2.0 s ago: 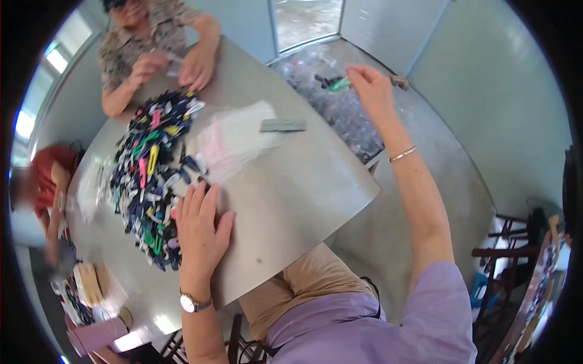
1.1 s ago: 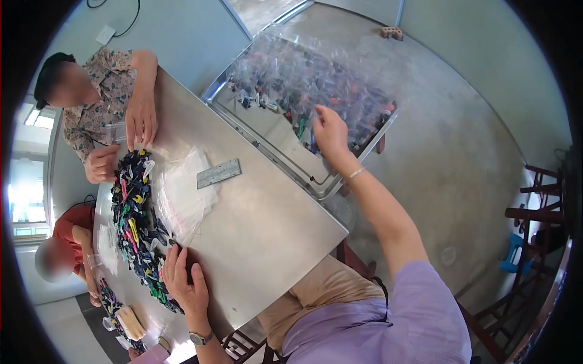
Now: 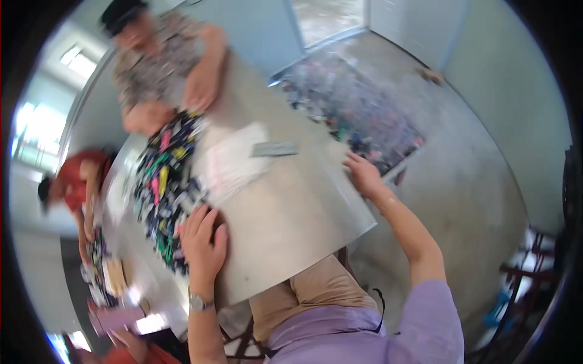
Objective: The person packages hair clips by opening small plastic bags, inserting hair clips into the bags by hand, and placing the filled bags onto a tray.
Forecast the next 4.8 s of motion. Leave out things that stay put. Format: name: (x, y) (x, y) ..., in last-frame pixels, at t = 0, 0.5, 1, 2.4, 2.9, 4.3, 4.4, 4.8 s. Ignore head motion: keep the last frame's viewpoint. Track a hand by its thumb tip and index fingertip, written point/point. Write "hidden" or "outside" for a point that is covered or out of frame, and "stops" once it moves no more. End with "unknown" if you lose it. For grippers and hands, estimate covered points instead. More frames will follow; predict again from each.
small clear plastic bag: hidden hidden hidden hidden hidden (154, 209) (154, 213) (156, 196)
left hand: (219, 228)/(214, 212) (184, 291)/(183, 286) (160, 297)/(152, 289) (162, 296)/(154, 288) (184, 238)/(160, 222) (157, 213)/(166, 210) (157, 212)/(167, 208) (165, 216)/(176, 201)
right hand: (351, 170)/(347, 164) (396, 195)/(391, 187) (378, 241)/(371, 234) (200, 218)/(197, 212) (195, 197)/(191, 194) (161, 224)/(152, 220) (160, 226)/(145, 216) (165, 206)/(149, 197)

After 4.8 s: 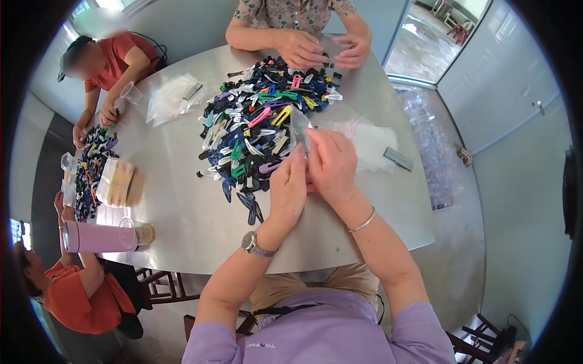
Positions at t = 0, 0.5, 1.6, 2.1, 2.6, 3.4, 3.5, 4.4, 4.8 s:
small clear plastic bag: (302, 130) (278, 170) (241, 156) (243, 156) (243, 156) (261, 158) (264, 160) (252, 154) (249, 152)
dark snap hair clip: hidden hidden (307, 175) (303, 173) (307, 155) (282, 171) (281, 168) hidden hidden
left hand: (301, 155)/(303, 146) (270, 148)/(270, 136) (216, 139)/(227, 133) (221, 139)/(231, 134) (219, 139)/(230, 133) (229, 142)/(242, 135) (234, 141)/(246, 134) (221, 143)/(233, 134) (223, 142)/(234, 133)
right hand: (313, 147)/(310, 129) (290, 172)/(283, 165) (328, 144)/(331, 130) (312, 179)/(313, 172) (313, 159)/(315, 154) (294, 166)/(293, 157) (291, 168)/(291, 161) (308, 158)/(310, 148) (313, 156)/(314, 150)

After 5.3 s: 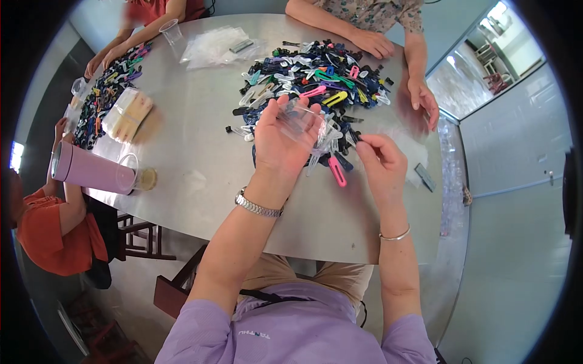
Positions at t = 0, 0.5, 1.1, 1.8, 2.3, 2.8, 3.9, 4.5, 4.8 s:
small clear plastic bag: (300, 123) (334, 143) (260, 110) (264, 110) (266, 110) (266, 110) (271, 106) (258, 101) (263, 104)
small black hair clip: (355, 137) (339, 141) hidden hidden hidden hidden hidden hidden hidden
black clip with yellow ornament: hidden hidden hidden hidden (323, 124) (334, 112) (296, 117) (258, 102) (254, 102)
large pink hair clip: (312, 92) (312, 92) (312, 92) (312, 92) (312, 92) (312, 92) (312, 92) (312, 92) (312, 109)
left hand: (274, 101)/(288, 97) (316, 121)/(334, 120) (228, 103)/(245, 92) (234, 96)/(246, 89) (237, 95)/(247, 88) (238, 95)/(248, 88) (246, 92)/(260, 91) (233, 102)/(253, 88) (227, 101)/(245, 92)
right hand: (357, 147)/(360, 141) (347, 152)/(357, 151) (325, 108)/(328, 87) (333, 110)/(330, 100) (339, 134)/(330, 129) (337, 111)/(338, 106) (291, 122)/(292, 108) (323, 102)/(317, 97) (324, 115)/(319, 109)

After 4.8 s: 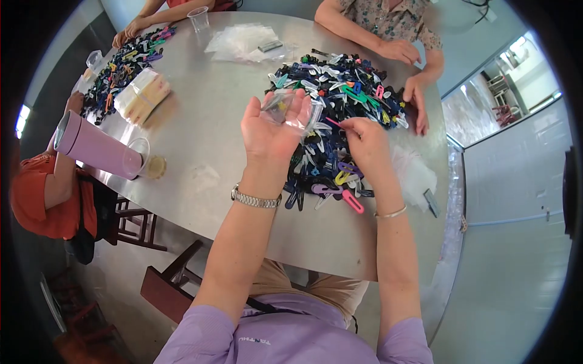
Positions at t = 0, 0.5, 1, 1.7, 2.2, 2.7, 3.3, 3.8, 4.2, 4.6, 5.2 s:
small clear plastic bag: (291, 110) (290, 111) (301, 115) (317, 124) (346, 130) (357, 113) (473, 208) (420, 249) (426, 245) hidden hidden
black clip with yellow ornament: (281, 106) (282, 105) (293, 110) hidden hidden hidden hidden hidden hidden hidden hidden
black clip with yellow ornament: hidden (377, 107) (374, 138) (323, 126) hidden hidden hidden hidden hidden hidden hidden
left hand: (255, 101)/(274, 94) (256, 99)/(274, 93) (270, 98)/(286, 94) (288, 105)/(305, 101) (321, 110)/(331, 109) (315, 106)/(317, 102) (376, 199)/(387, 177) (377, 192)/(386, 176) (378, 193)/(383, 179) (378, 193)/(383, 183) (376, 174)/(374, 148)
right hand: (349, 131)/(344, 124) (385, 109)/(375, 104) (374, 141)/(376, 135) (345, 131)/(358, 109) (384, 122)/(383, 104) (375, 118)/(365, 109) (482, 211)/(479, 202) (419, 250)/(418, 247) (432, 250)/(435, 247) (467, 209)/(469, 200) (415, 164)/(417, 160)

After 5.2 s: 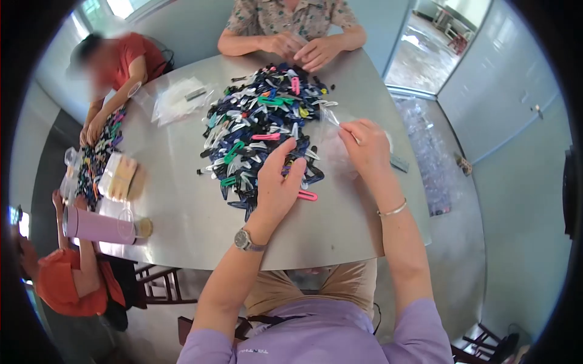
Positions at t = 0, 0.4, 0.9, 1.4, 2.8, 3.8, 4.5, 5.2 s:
small clear plastic bag: (332, 127) (300, 145) (291, 151) (285, 125) (285, 141) (286, 163) (248, 149) (240, 146)
left hand: (301, 161)/(291, 140) (287, 150)/(294, 149) (287, 155)/(288, 150) (300, 167)/(301, 143) (283, 150)/(288, 156) (262, 146)/(270, 136) (214, 132)/(226, 131) (209, 132)/(216, 128)
right hand: (344, 133)/(344, 129) (318, 151)/(315, 145) (315, 155)/(309, 148) (301, 158)/(299, 142) (300, 158)/(302, 143) (296, 161)/(297, 156) (324, 138)/(321, 122) (302, 139)/(300, 131)

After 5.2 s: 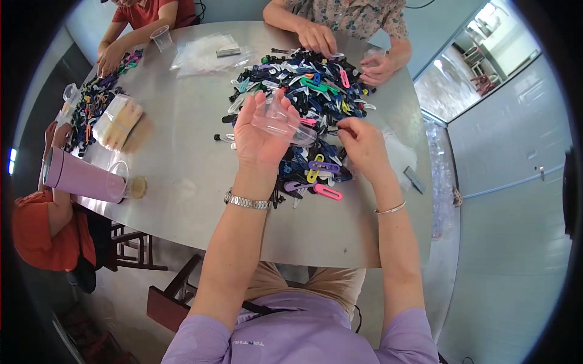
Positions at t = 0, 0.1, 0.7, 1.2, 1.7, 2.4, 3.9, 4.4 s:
small clear plastic bag: (282, 123) (282, 120) (290, 124) (295, 127) (294, 126) (282, 119) (315, 133) (287, 120)
dark snap hair clip: (333, 130) (333, 125) (324, 140) (317, 143) (317, 140) (263, 117) (305, 126) (270, 118)
left hand: (250, 97)/(260, 95) (250, 96)/(261, 93) (262, 99)/(275, 97) (269, 101)/(280, 102) (267, 101)/(276, 102) (251, 102)/(262, 99) (294, 107)/(309, 110) (256, 108)/(269, 104)
right hand: (343, 134)/(343, 125) (343, 130)/(343, 122) (339, 144)/(338, 132) (331, 147)/(330, 140) (337, 148)/(334, 144) (327, 137)/(321, 125) (329, 142)/(332, 135) (337, 131)/(332, 119)

